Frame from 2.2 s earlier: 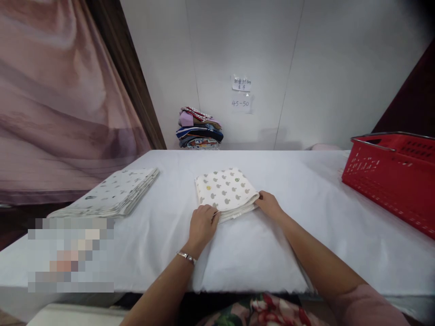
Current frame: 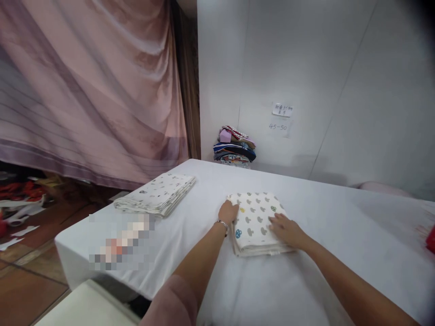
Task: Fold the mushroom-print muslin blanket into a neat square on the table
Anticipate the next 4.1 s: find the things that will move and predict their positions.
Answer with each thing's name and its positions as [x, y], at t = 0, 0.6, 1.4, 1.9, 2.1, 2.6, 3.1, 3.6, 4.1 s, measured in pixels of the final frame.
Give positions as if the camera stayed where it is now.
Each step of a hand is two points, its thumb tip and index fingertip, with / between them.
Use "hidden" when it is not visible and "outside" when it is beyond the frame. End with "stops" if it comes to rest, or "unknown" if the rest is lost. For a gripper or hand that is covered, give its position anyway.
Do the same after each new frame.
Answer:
right hand: [271, 223]/[270, 215] [271, 212]/[273, 204] [260, 222]/[259, 212] [265, 228]/[264, 219] [270, 235]/[267, 225] [272, 233]/[269, 224] [272, 230]/[268, 223] [276, 234]/[273, 223] [279, 245]/[278, 230]

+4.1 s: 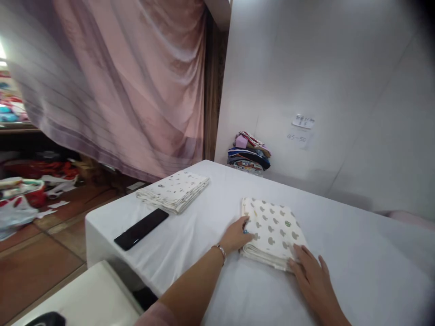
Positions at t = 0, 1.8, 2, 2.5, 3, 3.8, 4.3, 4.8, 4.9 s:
mushroom-print muslin blanket: [271, 231] [273, 231] [272, 232] [276, 238] [280, 247] [282, 247] stops
left hand: [252, 236]/[250, 218] [255, 236]/[247, 217] [253, 235]/[243, 218] [251, 235]/[249, 216] [247, 238]/[244, 231] [250, 248]/[247, 236] [253, 248]/[247, 234] [250, 263]/[256, 256] [249, 263]/[255, 257]

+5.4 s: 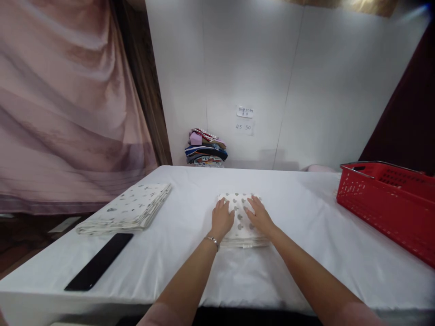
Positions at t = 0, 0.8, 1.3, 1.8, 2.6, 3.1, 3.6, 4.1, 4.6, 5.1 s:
left hand: [230, 213]/[228, 205] [232, 201]/[227, 195] [232, 202]/[226, 195] [232, 202]/[227, 194] [222, 231]/[217, 221] [221, 231]/[216, 221] [224, 234]/[217, 225] [233, 243]/[233, 232] [237, 241]/[238, 238] [241, 243]/[242, 240]
right hand: [249, 212]/[248, 201] [248, 214]/[250, 204] [248, 204]/[251, 197] [257, 218]/[260, 209] [265, 228]/[265, 219] [265, 223]/[272, 216] [266, 222]/[272, 212] [274, 232]/[270, 224] [269, 237]/[263, 235] [266, 237]/[261, 235]

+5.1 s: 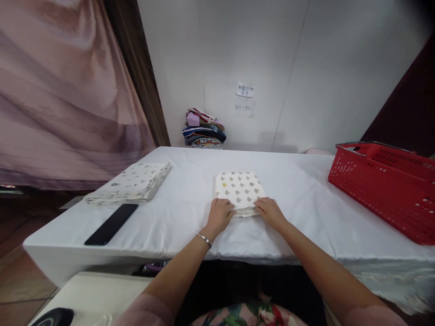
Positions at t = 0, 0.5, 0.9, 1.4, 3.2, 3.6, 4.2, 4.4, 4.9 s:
right hand: [257, 207]/[253, 205] [255, 207]/[250, 205] [256, 207]/[250, 206] [254, 211]/[249, 208] [239, 222]/[233, 208] [239, 221]/[232, 209] [240, 221]/[231, 208] [240, 224]/[231, 209] [263, 174]/[260, 175]

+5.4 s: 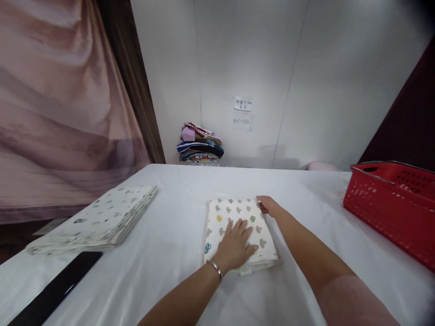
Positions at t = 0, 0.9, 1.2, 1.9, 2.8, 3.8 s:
left hand: [257, 246]/[254, 228] [257, 247]/[255, 229] [258, 247]/[255, 229] [258, 245]/[254, 228] [210, 272]/[207, 256] [205, 271]/[206, 266]
right hand: [255, 197]/[255, 200] [261, 215]/[264, 209] [265, 230]/[265, 216] [273, 243]/[270, 231] [256, 260]/[254, 241] [256, 267]/[254, 243]

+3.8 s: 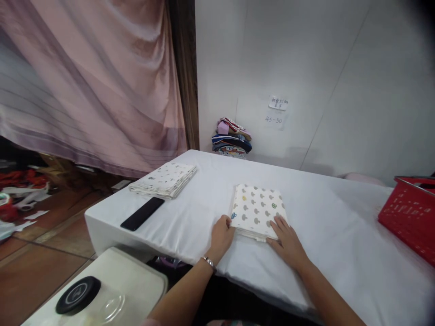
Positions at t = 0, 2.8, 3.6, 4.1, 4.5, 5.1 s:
left hand: [230, 228]/[231, 225] [242, 181]/[238, 187] unknown
right hand: [270, 238]/[270, 222] [274, 188]/[278, 193] [269, 189]/[270, 184] [266, 194]/[266, 189] [279, 219]/[285, 209] [277, 210]/[280, 202]

